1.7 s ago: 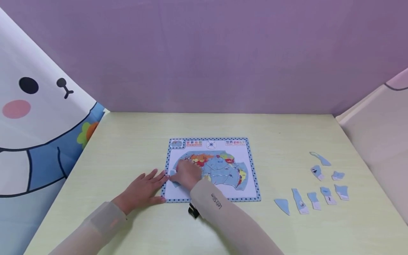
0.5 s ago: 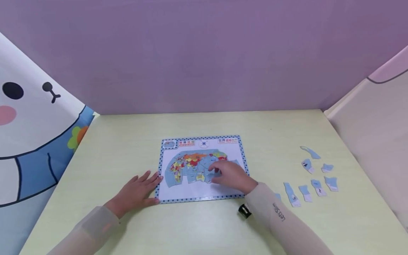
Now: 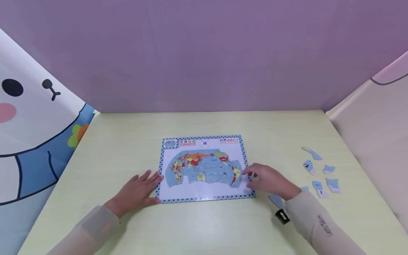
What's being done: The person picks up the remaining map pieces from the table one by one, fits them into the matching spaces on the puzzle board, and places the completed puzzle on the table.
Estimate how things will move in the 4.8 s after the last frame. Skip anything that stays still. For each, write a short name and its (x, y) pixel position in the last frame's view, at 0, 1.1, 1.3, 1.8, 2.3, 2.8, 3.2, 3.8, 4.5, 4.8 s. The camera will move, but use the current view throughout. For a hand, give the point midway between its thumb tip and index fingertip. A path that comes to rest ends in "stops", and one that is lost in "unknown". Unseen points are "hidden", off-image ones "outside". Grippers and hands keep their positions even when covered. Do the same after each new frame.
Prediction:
triangular blue puzzle piece: (277, 200) (277, 200) (276, 200) (277, 200) (275, 198) (272, 197) (268, 194) (242, 187) (215, 186) (203, 185)
right hand: (243, 182) (277, 201) (278, 201) (278, 202) (277, 200) (276, 196) (272, 195) (246, 187) (217, 184) (204, 182)

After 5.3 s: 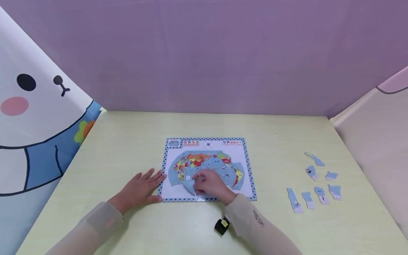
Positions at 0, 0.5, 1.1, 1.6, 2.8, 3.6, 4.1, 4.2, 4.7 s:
triangular blue puzzle piece: (190, 186) (183, 188) (180, 189) stops
right hand: (191, 183) (182, 185) (180, 188) (180, 188) (181, 188) (192, 186) (205, 189) (211, 189) (233, 192)

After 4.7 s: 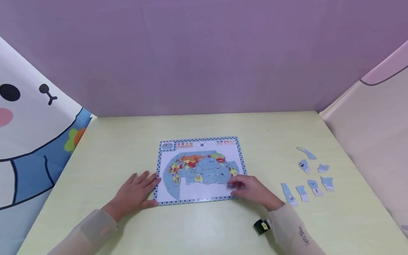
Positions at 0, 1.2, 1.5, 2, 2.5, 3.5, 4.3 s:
right hand: (228, 191) (281, 195) (287, 195) (291, 197) (292, 195) (284, 194) (283, 191)

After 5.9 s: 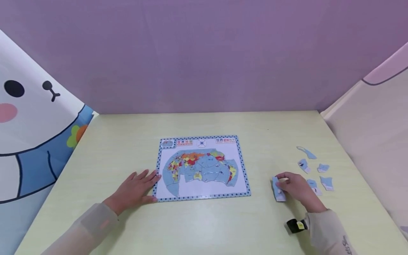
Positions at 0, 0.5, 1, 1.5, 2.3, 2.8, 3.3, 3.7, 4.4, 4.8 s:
long blue and white puzzle piece: (278, 190) (265, 187) (248, 183) (239, 180) (229, 178) (221, 179) (214, 178) (206, 177) (188, 179) (182, 183)
right hand: (276, 182) (263, 179) (247, 176) (238, 173) (227, 170) (220, 170) (212, 171) (204, 169) (186, 171) (180, 175)

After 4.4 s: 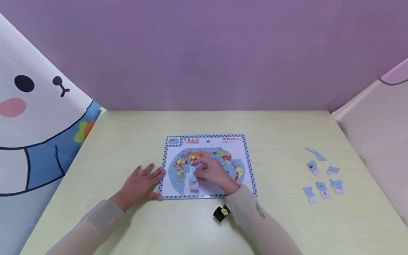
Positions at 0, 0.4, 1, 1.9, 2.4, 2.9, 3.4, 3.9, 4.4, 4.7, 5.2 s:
long blue and white puzzle piece: (194, 178) (188, 182) stops
right hand: (192, 170) (185, 173) (186, 176) (185, 177) (186, 178) (187, 178) (186, 180) (190, 180) (211, 177) (224, 181) (240, 179)

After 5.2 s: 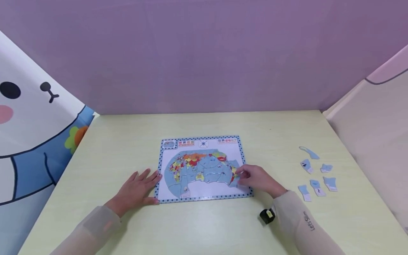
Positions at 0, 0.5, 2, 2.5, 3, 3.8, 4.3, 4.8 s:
short blue and white puzzle piece: (305, 193) (305, 193) (305, 193) (305, 193) (305, 192) (297, 186) (289, 184) (273, 183)
right hand: (236, 180) (253, 179) (306, 191) (304, 192) (303, 193) (298, 185) (290, 182) (273, 179)

